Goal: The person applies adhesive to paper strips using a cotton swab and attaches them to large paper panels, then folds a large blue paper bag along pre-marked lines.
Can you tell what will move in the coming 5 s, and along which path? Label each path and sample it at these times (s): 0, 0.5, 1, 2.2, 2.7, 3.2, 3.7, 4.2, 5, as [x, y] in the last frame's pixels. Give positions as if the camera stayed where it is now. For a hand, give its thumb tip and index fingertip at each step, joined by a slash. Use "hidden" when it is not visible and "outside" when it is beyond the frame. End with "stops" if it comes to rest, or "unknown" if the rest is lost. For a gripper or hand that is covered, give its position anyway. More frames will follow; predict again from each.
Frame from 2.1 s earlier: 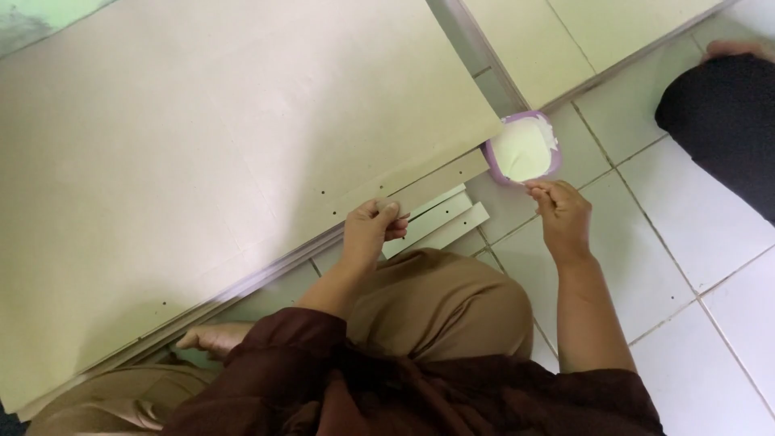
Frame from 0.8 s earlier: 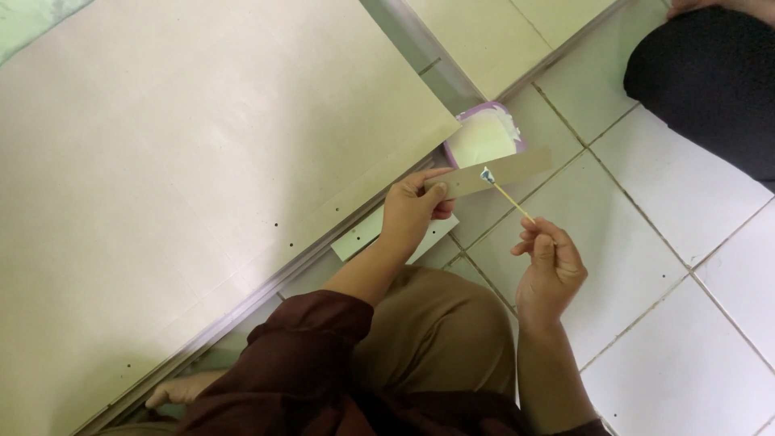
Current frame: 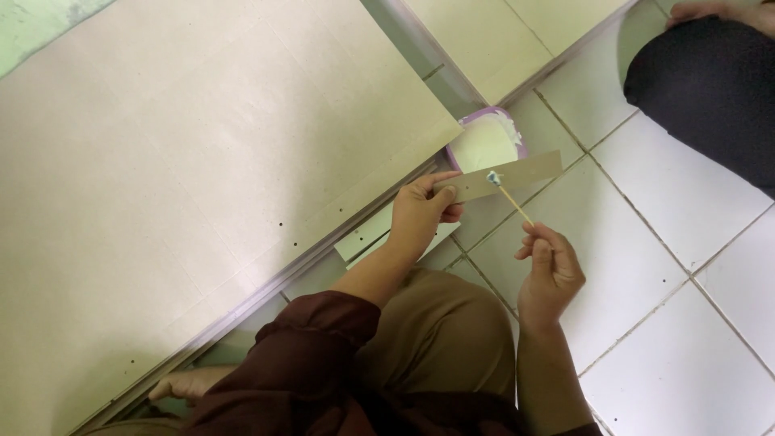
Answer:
white paper strip with two holes: [498, 177] [492, 177] [492, 174] [479, 174] [462, 173] [464, 177] [462, 176] [457, 175] [455, 172]
cotton swab glue stick: [513, 202] [521, 197] [509, 208] [505, 203] [518, 196] [515, 186] [511, 196] [503, 192] [467, 200]
left hand: [451, 190]/[459, 175] [446, 190]/[454, 175] [446, 188]/[453, 174] [433, 189]/[440, 174] [422, 191]/[428, 174] [422, 197]/[428, 178] [416, 195]/[423, 176] [414, 196]/[419, 177] [409, 197]/[415, 177]
right hand: [542, 239]/[536, 226] [547, 234]/[538, 222] [540, 238]/[532, 228] [543, 233]/[530, 222] [546, 234]/[537, 219] [541, 225]/[530, 209] [532, 234]/[520, 221] [526, 230]/[514, 217] [493, 235]/[485, 219]

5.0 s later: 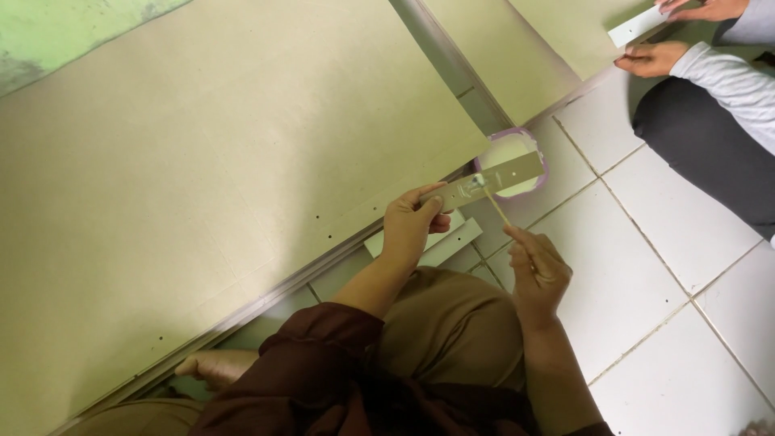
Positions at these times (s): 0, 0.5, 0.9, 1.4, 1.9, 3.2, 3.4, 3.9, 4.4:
white paper strip with two holes: [482, 183] [476, 180] [478, 181] [467, 181] [462, 181] [234, 294] [184, 331] [160, 324] [162, 316]
cotton swab glue stick: [495, 207] [514, 206] [487, 212] [510, 198] [499, 203] [455, 217] [455, 217] hidden hidden
left hand: [438, 202]/[443, 185] [433, 201]/[438, 183] [434, 201]/[438, 185] [423, 202]/[427, 184] [421, 201]/[425, 183] [180, 348]/[188, 319] [145, 379]/[161, 352] [42, 407]/[72, 387] [108, 357]/[110, 354]
right hand: [516, 241]/[509, 226] [534, 247]/[527, 232] [507, 247]/[500, 233] [525, 236]/[518, 219] [521, 230]/[510, 217] [283, 265]/[270, 239] [217, 295]/[214, 296] [202, 293]/[197, 286] [213, 284]/[207, 273]

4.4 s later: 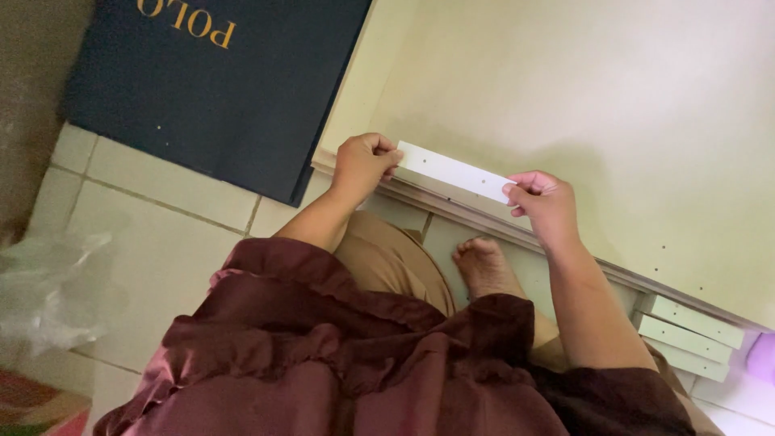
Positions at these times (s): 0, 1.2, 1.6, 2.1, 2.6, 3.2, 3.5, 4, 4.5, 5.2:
white paper strip with two holes: [455, 172] [459, 157] [503, 137] [492, 162] [466, 185] [488, 166] [539, 148] [481, 182] [463, 190] [457, 191]
large beige paper panel: [575, 121] [575, 121] [575, 121] [575, 121] [575, 121] [575, 121] [561, 139] [548, 144] stops
left hand: [398, 155]/[398, 153] [406, 145]/[410, 142] [487, 186]/[458, 143] [441, 164]/[454, 150] [432, 176]/[450, 167] [381, 149]/[360, 124] [390, 139]/[385, 144] [419, 176]/[408, 185] [426, 198]/[424, 194] [425, 200]/[424, 196]
right hand: [508, 192]/[510, 180] [492, 203]/[496, 193] [455, 205]/[464, 204] [524, 186]/[553, 177] [487, 199]/[489, 187] [504, 204]/[509, 185] [525, 202]/[536, 176] [500, 212]/[507, 181] [490, 214]/[489, 189] [485, 214]/[483, 189]

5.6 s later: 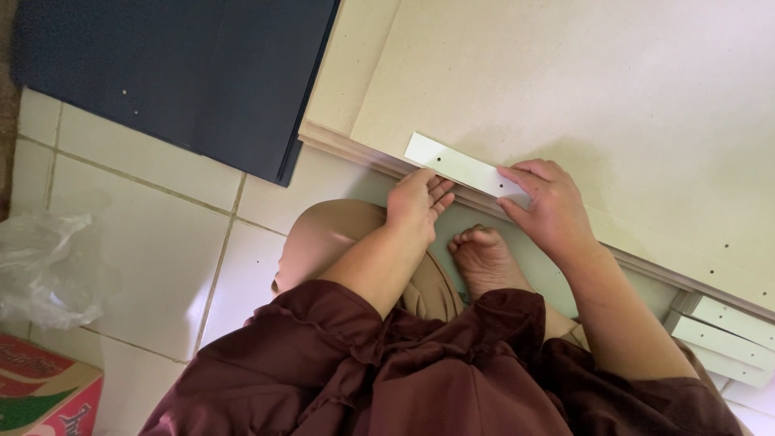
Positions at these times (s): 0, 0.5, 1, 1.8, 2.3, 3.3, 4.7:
left hand: [433, 174]/[434, 171] [435, 162]/[433, 169] [432, 161]/[433, 170] [439, 161]/[432, 169] [448, 161]/[440, 172] [477, 186]/[472, 190] [476, 188]/[472, 192]
right hand: [500, 199]/[499, 172] [499, 201]/[497, 173] [499, 202]/[495, 174] [496, 202]/[492, 172] [512, 204]/[512, 193] [507, 207]/[505, 195] [508, 208]/[504, 195]

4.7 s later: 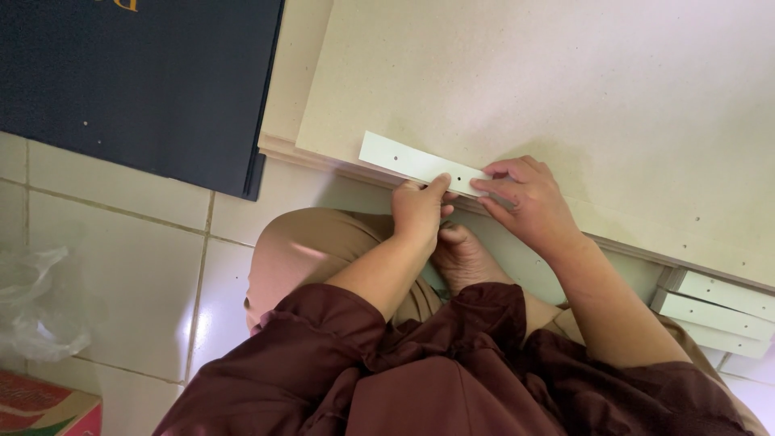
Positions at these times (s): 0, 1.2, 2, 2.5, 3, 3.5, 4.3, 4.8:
left hand: [446, 181]/[444, 185] [447, 179]/[445, 183] [411, 161]/[410, 168] [405, 159]/[405, 167] [382, 150]/[382, 161] [385, 151]/[381, 161] [383, 148]/[382, 160] [387, 147]/[387, 157]
right hand: [480, 198]/[474, 185] [457, 197]/[455, 178] [465, 180]/[462, 184] [466, 181]/[460, 181] [461, 180]/[460, 183] [465, 179]/[463, 183] [466, 179]/[455, 177] [410, 162]/[417, 167]

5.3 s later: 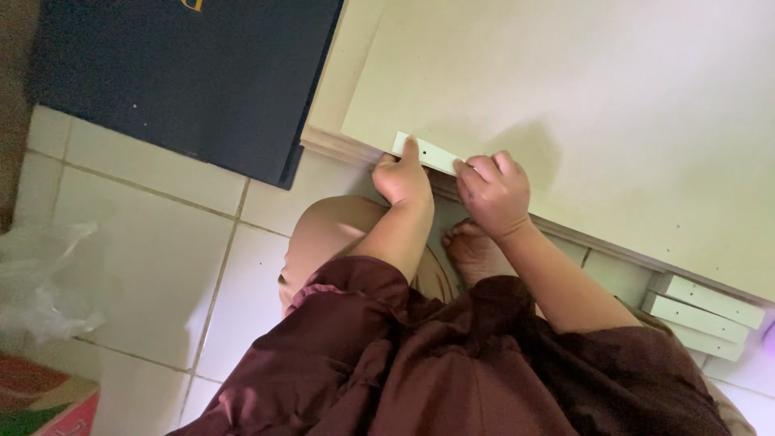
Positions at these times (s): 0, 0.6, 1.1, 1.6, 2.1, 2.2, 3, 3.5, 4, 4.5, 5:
white paper strip with two holes: [448, 161] [453, 164] [452, 161] [433, 160] [397, 145] [383, 139] [406, 150] [442, 159] stops
white paper strip with two holes: [716, 302] [716, 302] [716, 302] [716, 302] [716, 302] [716, 302] [689, 300] [703, 306] [720, 313] [728, 311] [774, 316]
left hand: [410, 142]/[404, 152] [415, 143]/[410, 152] [423, 141]/[417, 153] [430, 148]/[416, 160] [421, 153]/[407, 155] [406, 147]/[389, 149] [406, 168]/[391, 157] [619, 275]/[632, 272] [621, 272]/[632, 271] [613, 275]/[616, 271] [664, 282]/[651, 280]
right hand: [459, 165]/[462, 171] [436, 155]/[439, 158] [471, 167]/[469, 171] [465, 193]/[464, 171] [668, 299]/[673, 288] [703, 327]/[709, 326] [691, 307]/[694, 317] [693, 313]/[692, 317] [709, 324]/[708, 320] [723, 330]/[730, 311] [731, 319]/[748, 313]

